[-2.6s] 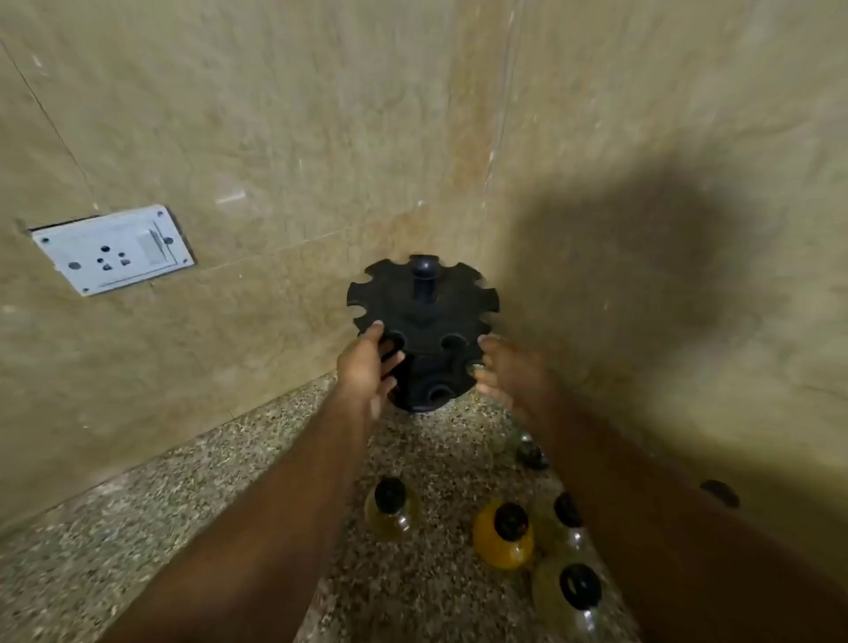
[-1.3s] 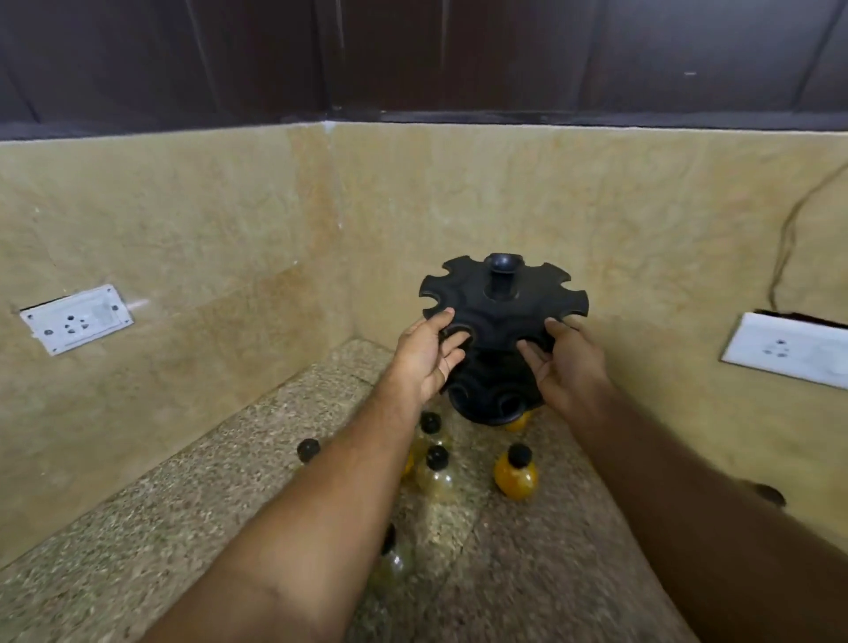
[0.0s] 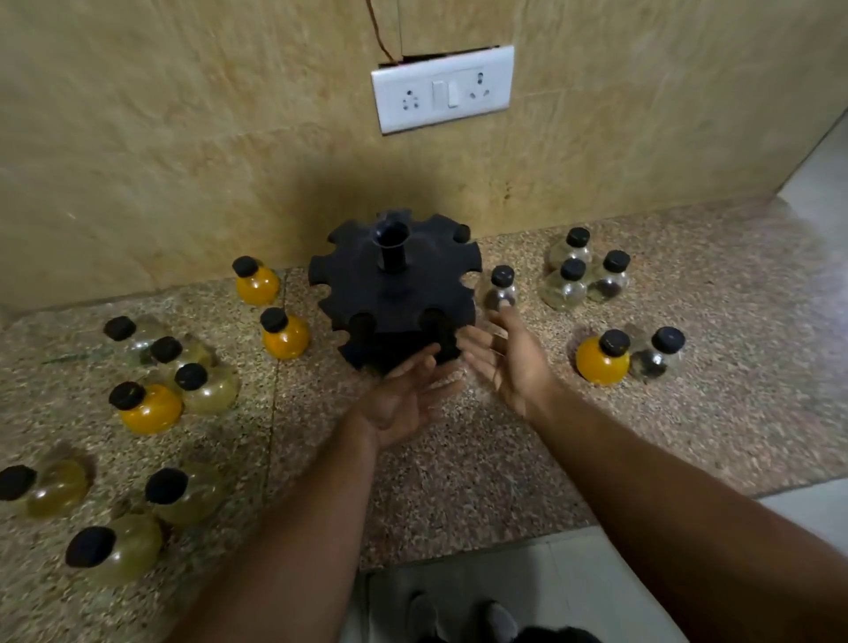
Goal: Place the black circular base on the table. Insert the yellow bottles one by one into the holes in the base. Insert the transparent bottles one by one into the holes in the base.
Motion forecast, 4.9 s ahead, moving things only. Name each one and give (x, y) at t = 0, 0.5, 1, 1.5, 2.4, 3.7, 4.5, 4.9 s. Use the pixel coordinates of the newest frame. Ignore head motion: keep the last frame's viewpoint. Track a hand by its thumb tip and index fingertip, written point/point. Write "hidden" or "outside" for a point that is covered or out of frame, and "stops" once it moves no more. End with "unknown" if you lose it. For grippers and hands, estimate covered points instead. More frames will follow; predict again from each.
orange-yellow bottle with black cap: (603, 358) (603, 358) (607, 355) (547, 348) (453, 376) (432, 376) stops
clear bottle with dark contents: (656, 355) (656, 355) (656, 355) (656, 355) (656, 355) (656, 355) (613, 334) (504, 345)
left hand: (438, 357)/(442, 350) (586, 386)/(564, 364) (592, 415)/(560, 372) (472, 337)/(484, 342) (432, 364)/(437, 387) (640, 411)/(602, 356) (529, 315)/(538, 323) (457, 353)/(479, 357)
right hand: (501, 307)/(477, 317) (607, 368)/(610, 357) (608, 360)/(627, 331) (552, 349)/(556, 321) (458, 371)/(458, 341) (664, 363)/(690, 368) (612, 333)/(620, 309) (507, 352)/(504, 320)

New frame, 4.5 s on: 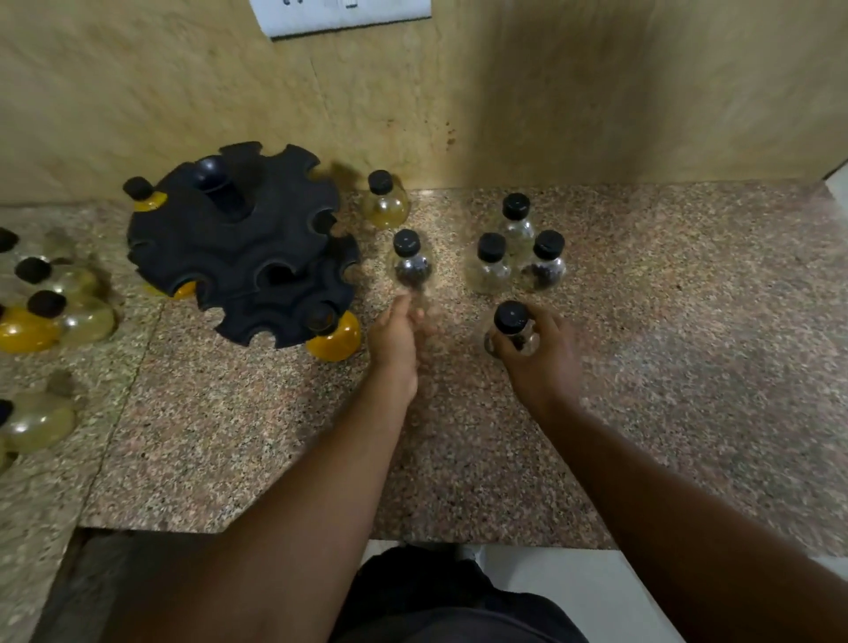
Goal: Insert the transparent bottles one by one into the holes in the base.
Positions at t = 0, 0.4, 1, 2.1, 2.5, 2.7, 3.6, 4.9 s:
clear bottle with dark contents: (511, 331) (377, 324) (329, 318) (289, 349) stops
clear bottle with dark contents: (411, 259) (411, 259) (411, 259) (411, 259) (410, 251) (408, 249) (328, 314) (285, 343)
left hand: (408, 294)/(424, 304) (319, 325)/(339, 334) (296, 333)/(305, 348) (449, 367)/(399, 296) (449, 370)/(399, 293) (416, 294)/(382, 280) (295, 334)/(305, 341) (461, 331)/(443, 293)
right hand: (496, 332)/(520, 304) (360, 336)/(373, 296) (305, 328)/(325, 283) (406, 266)/(432, 230) (397, 255)/(403, 240) (395, 252)/(404, 237) (314, 322)/(316, 282) (474, 290)/(494, 275)

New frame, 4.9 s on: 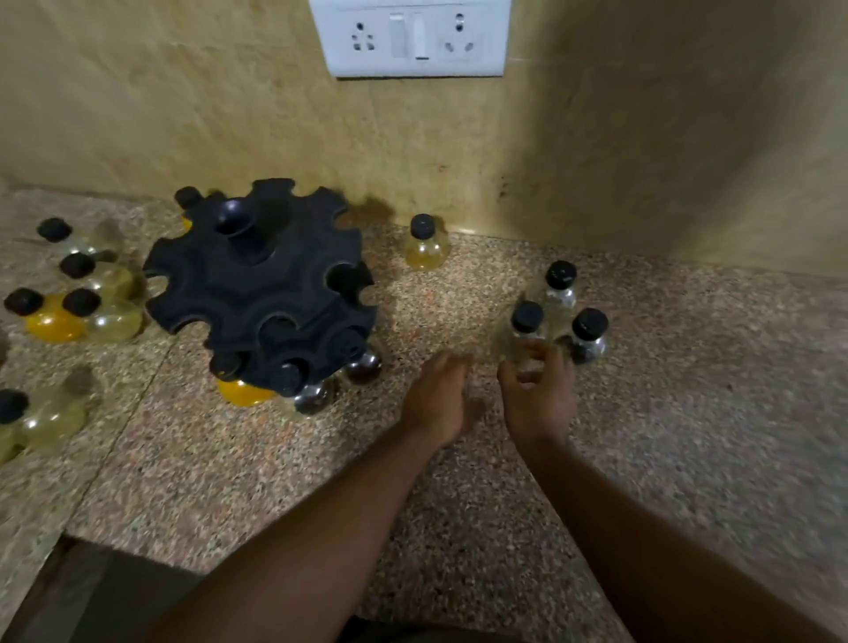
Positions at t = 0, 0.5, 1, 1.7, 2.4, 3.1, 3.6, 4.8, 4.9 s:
clear bottle with black cap: (525, 330) (524, 330) (498, 328) (367, 353) (350, 352) (292, 383) stops
clear bottle with dark bits: (586, 335) (586, 335) (586, 335) (586, 335) (586, 335) (586, 335) (586, 335) (414, 324) (386, 337)
left hand: (481, 398)/(468, 352) (493, 415)/(478, 334) (457, 320)/(429, 312) (321, 361)/(346, 368) (313, 369)/(324, 378) (447, 371)/(452, 364) (545, 413)/(542, 333) (347, 337)/(370, 340) (325, 351)/(349, 358)
right hand: (501, 361)/(526, 348) (511, 329)/(550, 305) (483, 327)/(515, 304) (359, 368)/(359, 326) (331, 359)/(346, 316) (467, 367)/(485, 350) (576, 347)/(624, 340) (402, 334)/(416, 297) (373, 351)/(384, 310)

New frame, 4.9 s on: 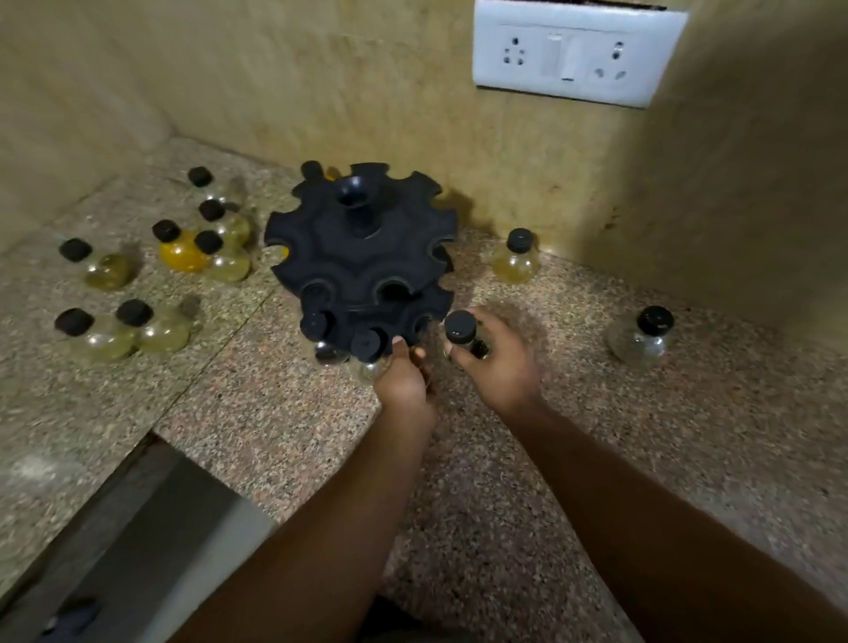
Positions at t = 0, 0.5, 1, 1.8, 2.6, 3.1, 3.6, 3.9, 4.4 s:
clear bottle with dark bits: (461, 338) (404, 348) (348, 346) stops
clear bottle with black cap: (641, 337) (641, 337) (641, 337) (641, 337) (584, 318) (442, 342) (409, 344) (417, 336) (356, 347)
left hand: (403, 336)/(423, 348) (381, 345)/(386, 361) (426, 371)/(441, 379) (597, 408)/(592, 337) (510, 303)/(514, 312) (404, 340)/(419, 346) (381, 343)/(394, 360) (387, 345)/(404, 353) (487, 345)/(493, 345)
right hand: (449, 347)/(468, 312) (394, 353)/(420, 308) (430, 337)/(475, 297) (648, 339)/(692, 332) (572, 323)/(601, 315) (433, 353)/(446, 317) (402, 349)/(421, 316) (402, 340)/(431, 318) (508, 338)/(525, 322)

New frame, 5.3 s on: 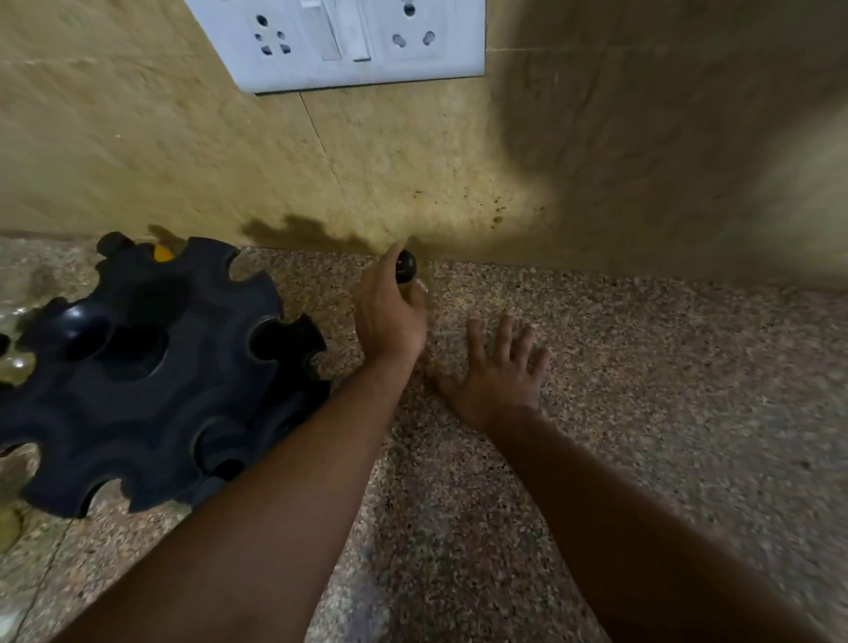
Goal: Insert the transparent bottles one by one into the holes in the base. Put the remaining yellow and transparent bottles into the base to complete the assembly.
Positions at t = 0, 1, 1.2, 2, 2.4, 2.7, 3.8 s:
black circular rack base: (152, 374) (166, 385) (165, 387) (172, 391) (192, 377) stops
amber-yellow bottle with black cap: (407, 278) (372, 420) (322, 466) (286, 471) (174, 472) stops
pale yellow bottle with black cap: outside outside outside outside outside outside (17, 528)
left hand: (420, 277)/(395, 244) (289, 439)/(323, 445) (257, 481)/(285, 481) (210, 494)/(232, 518) (119, 495)/(142, 489) (78, 548)/(90, 538) outside
right hand: (434, 365)/(480, 312) (349, 454)/(359, 399) (292, 514)/(302, 452) (232, 509)/(279, 445) (147, 550)/(199, 504) (92, 592)/(139, 554) outside/(56, 503)

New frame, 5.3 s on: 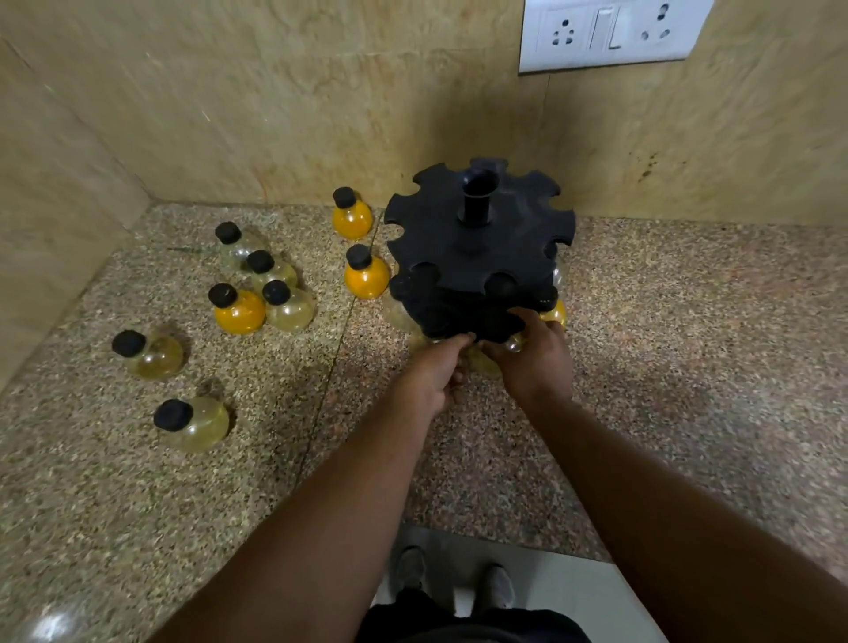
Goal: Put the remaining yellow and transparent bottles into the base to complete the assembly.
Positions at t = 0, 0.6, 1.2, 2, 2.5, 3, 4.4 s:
black circular rack base: (478, 248) (500, 243) (500, 243) (500, 243) (482, 239) (482, 230) (484, 239)
pale yellow bottle with black cap: (193, 423) (193, 423) (176, 420) (282, 372) (416, 329) (456, 311) (402, 270)
left hand: (473, 336)/(472, 352) (352, 401)/(360, 410) (210, 403)/(146, 423) (296, 359)/(281, 361) (429, 331)/(413, 300) (471, 310)/(452, 269) (347, 294)/(338, 293)
right hand: (484, 342)/(514, 309) (371, 419)/(396, 388) (293, 441)/(325, 378) (337, 374)/(355, 353) (459, 293)/(451, 313) (495, 278)/(490, 284) (366, 328)/(366, 323)

